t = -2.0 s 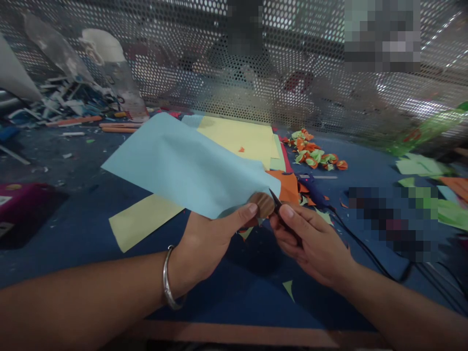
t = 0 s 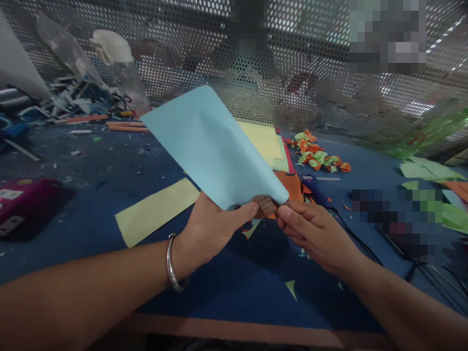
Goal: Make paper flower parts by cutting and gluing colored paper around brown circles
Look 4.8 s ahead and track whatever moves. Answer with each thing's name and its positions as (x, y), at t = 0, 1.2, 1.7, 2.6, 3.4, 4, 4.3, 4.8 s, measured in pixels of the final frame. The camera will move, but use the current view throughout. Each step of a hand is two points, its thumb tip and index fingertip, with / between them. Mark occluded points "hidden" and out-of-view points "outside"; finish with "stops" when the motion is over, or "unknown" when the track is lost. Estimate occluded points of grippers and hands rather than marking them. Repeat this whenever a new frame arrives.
large light blue paper sheet: (214, 148) (239, 141) (229, 140) (251, 131) (233, 142) (231, 146) (236, 149) (238, 147)
brown cardboard circle: (264, 206) (260, 217) (256, 208) (255, 206) (257, 211) stops
left hand: (263, 202)/(256, 188) (262, 211)/(262, 211) (258, 202)/(253, 199) (265, 200)/(240, 208) (265, 206)/(251, 209) (268, 210)/(259, 216) (267, 214)/(263, 219) (269, 212)/(259, 220)
right hand: (278, 206)/(284, 229) (277, 215)/(292, 237) (273, 218)/(290, 233) (281, 206)/(279, 225) (278, 210)/(283, 235) (276, 213)/(287, 237) (277, 215)/(291, 238) (278, 216)/(293, 238)

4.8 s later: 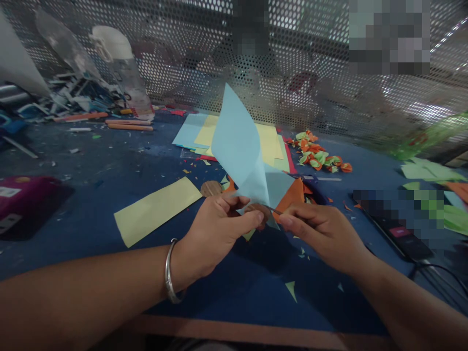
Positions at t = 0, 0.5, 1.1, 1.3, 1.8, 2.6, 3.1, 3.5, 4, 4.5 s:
large light blue paper sheet: (238, 146) (238, 146) (237, 155) (231, 163) (234, 170) (239, 170) (241, 169) stops
brown cardboard circle: (257, 214) (258, 215) (259, 215) (260, 216) (261, 215) (264, 217) (265, 220) stops
left hand: (270, 212)/(260, 221) (271, 218)/(261, 220) (271, 219)/(257, 216) (272, 220)/(259, 216) (272, 219)/(267, 220) (272, 220)/(262, 231) (275, 222)/(261, 236) (275, 224)/(249, 234) (276, 225)/(262, 237) (277, 225)/(268, 238)

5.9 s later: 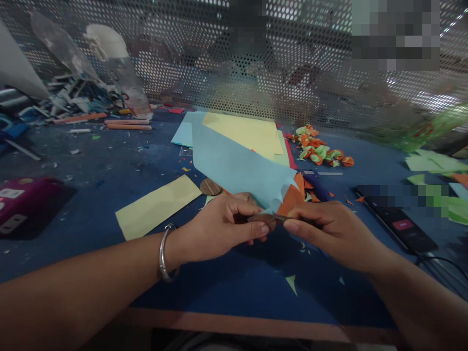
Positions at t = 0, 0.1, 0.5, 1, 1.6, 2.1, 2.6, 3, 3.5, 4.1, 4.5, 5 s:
large light blue paper sheet: (238, 165) (238, 165) (238, 165) (238, 165) (236, 165) (237, 177) (234, 182) stops
small dark scissors: (282, 218) (282, 218) (282, 219) (283, 217) (282, 218) (282, 216) (280, 218) (285, 213) (309, 205) (294, 210) (290, 215) (291, 212)
brown cardboard circle: (264, 223) (264, 223) (265, 224) (266, 223) (264, 223) (264, 221) (265, 225) (265, 230) (279, 214) (276, 217) stops
left hand: (273, 229)/(271, 241) (273, 230)/(270, 242) (275, 228)/(271, 241) (276, 228)/(274, 240) (274, 230)/(269, 243) (272, 229)/(267, 242) (267, 233)/(261, 243) (269, 244)/(263, 251) (294, 226)/(292, 223) (290, 225)/(289, 228) (289, 224)/(287, 230) (288, 225)/(284, 232)
right hand: (283, 222)/(295, 239) (283, 223)/(295, 239) (283, 224)/(295, 241) (282, 220)/(297, 240) (283, 223)/(299, 241) (283, 220)/(299, 239) (281, 221)/(298, 240) (274, 228)/(286, 232) (288, 219)/(295, 222) (292, 221)/(291, 228) (290, 223)/(298, 236) (292, 218)/(298, 233)

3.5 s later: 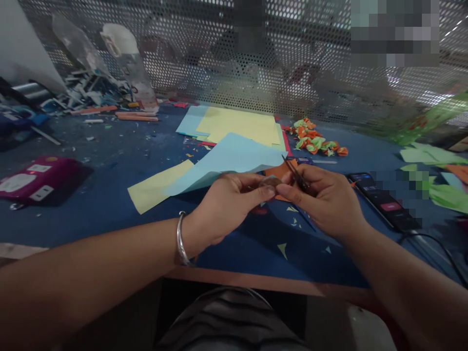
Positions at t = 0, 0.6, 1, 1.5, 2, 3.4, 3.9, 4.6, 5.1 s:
large light blue paper sheet: (230, 160) (230, 160) (230, 160) (230, 160) (230, 160) (220, 177) (217, 144) (199, 121) (199, 134)
small dark scissors: (295, 174) (284, 180) (280, 185) (281, 183) (288, 170) (289, 168) (296, 167) (289, 185) (288, 186)
brown cardboard circle: (271, 185) (269, 188) (267, 189) (269, 190) hidden (264, 216) stops
left hand: (281, 190)/(281, 190) (278, 189)/(278, 194) (278, 190)/(277, 197) (277, 191)/(275, 199) (272, 215)/(274, 212) (211, 163)/(198, 158) (204, 130)/(195, 127) (190, 127)/(185, 111) (235, 194)/(238, 185)
right hand: (278, 187)/(284, 191) (280, 187)/(282, 198) (279, 189)/(287, 204) (281, 186)/(287, 202) (286, 177)/(297, 192) (282, 174)/(292, 181) (287, 170)/(300, 180) (278, 186)/(295, 195) (277, 186)/(296, 196)

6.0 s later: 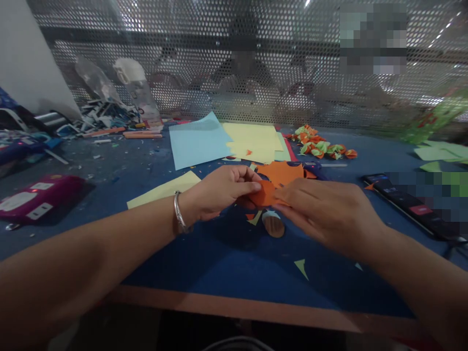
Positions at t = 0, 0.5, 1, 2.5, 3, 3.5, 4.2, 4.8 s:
small orange paper circle: (263, 193) (267, 197) (269, 196) (271, 200) (272, 199) (271, 206) (265, 191) (271, 189)
left hand: (262, 186)/(259, 186) (265, 199)/(276, 201) (279, 205)/(277, 201) (264, 206)/(274, 191) (253, 203)/(259, 187) (267, 210)/(276, 194) (269, 183)/(262, 184) (276, 186)/(275, 186)
right hand: (280, 205)/(279, 203) (281, 198)/(281, 204) (280, 199)/(282, 205) (278, 208)/(283, 214) (278, 212)/(285, 216) (278, 221)/(287, 222) (281, 199)/(273, 197) (282, 196)/(281, 201)

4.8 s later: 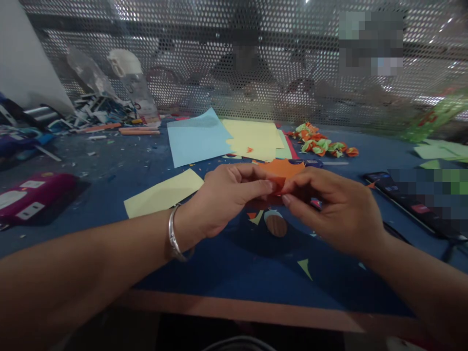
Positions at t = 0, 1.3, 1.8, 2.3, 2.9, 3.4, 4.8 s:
brown cardboard circle: (276, 225) (276, 225) (276, 225) (276, 225) (276, 225) (284, 240) (295, 240)
small light blue paper circle: (273, 216) (273, 216) (273, 216) (273, 216) (273, 216) (273, 221) (276, 187)
small orange paper circle: (275, 187) (276, 191) (273, 194) (275, 199) (272, 199) hidden hidden
left hand: (281, 184)/(280, 185) (277, 200)/(277, 196) (277, 209)/(273, 201) (286, 215)/(276, 218) (268, 208)/(248, 217) unknown
right hand: (287, 195)/(286, 200) (278, 193)/(283, 194) (278, 196)/(283, 199) (279, 203)/(288, 203) (278, 200)/(283, 205) (282, 238)/(288, 235) (289, 197)/(287, 202)

